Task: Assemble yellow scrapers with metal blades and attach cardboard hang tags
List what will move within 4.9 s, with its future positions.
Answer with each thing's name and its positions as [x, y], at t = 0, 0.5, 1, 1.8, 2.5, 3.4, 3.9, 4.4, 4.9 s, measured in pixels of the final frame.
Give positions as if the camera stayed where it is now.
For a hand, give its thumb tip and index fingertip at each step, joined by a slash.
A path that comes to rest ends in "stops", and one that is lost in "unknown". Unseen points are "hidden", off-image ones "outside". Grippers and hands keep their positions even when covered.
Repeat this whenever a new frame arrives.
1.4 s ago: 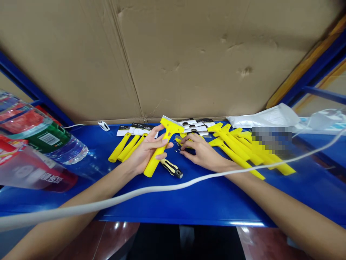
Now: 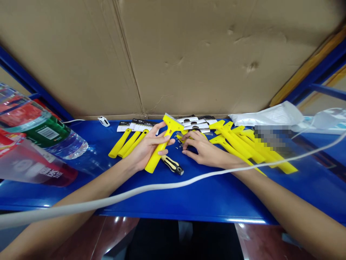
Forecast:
yellow scraper with metal blade: [162, 144] [162, 144] [165, 148] [166, 150] [167, 151] [159, 144] [162, 146] [161, 144] [159, 143]
left hand: [171, 139]/[168, 124] [170, 138]/[168, 123] [173, 143]/[173, 126] [175, 144]/[175, 130] [175, 144]/[175, 129] [168, 136]/[165, 117] [172, 139]/[169, 123] [170, 136]/[165, 120] [167, 135]/[164, 120]
right hand: [183, 151]/[183, 150] [191, 132]/[187, 135] [191, 134]/[192, 137] [185, 139]/[190, 136] [186, 142]/[187, 132] [180, 151]/[176, 151] [179, 149]/[177, 152] [182, 147]/[180, 149] [187, 137]/[185, 138]

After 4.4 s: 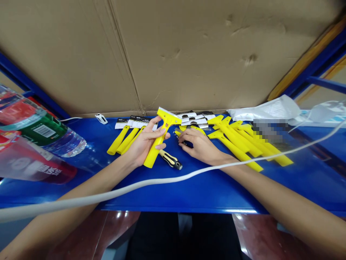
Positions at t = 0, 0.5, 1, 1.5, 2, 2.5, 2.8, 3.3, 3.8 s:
yellow scraper with metal blade: [159, 140] [157, 139] [165, 150] [167, 153] [167, 154] [153, 135] [151, 133] [146, 129] [155, 139]
black and cream screwdriver: [170, 160] [170, 160] [170, 160] [170, 160] [170, 160] [170, 160] [166, 154] [186, 123] [189, 122]
left hand: [168, 132]/[163, 116] [166, 130]/[162, 116] [176, 143]/[178, 130] [178, 147]/[179, 133] [179, 150]/[180, 136] [161, 125]/[156, 111] [160, 124]/[155, 111] [154, 119]/[147, 106] [164, 130]/[159, 117]
right hand: [180, 143]/[179, 145] [185, 132]/[183, 133] [186, 132]/[183, 132] [182, 136]/[183, 133] [181, 137]/[187, 133] [169, 169]/[173, 151] [172, 157]/[165, 153] [192, 119]/[193, 128] [194, 117]/[193, 122]

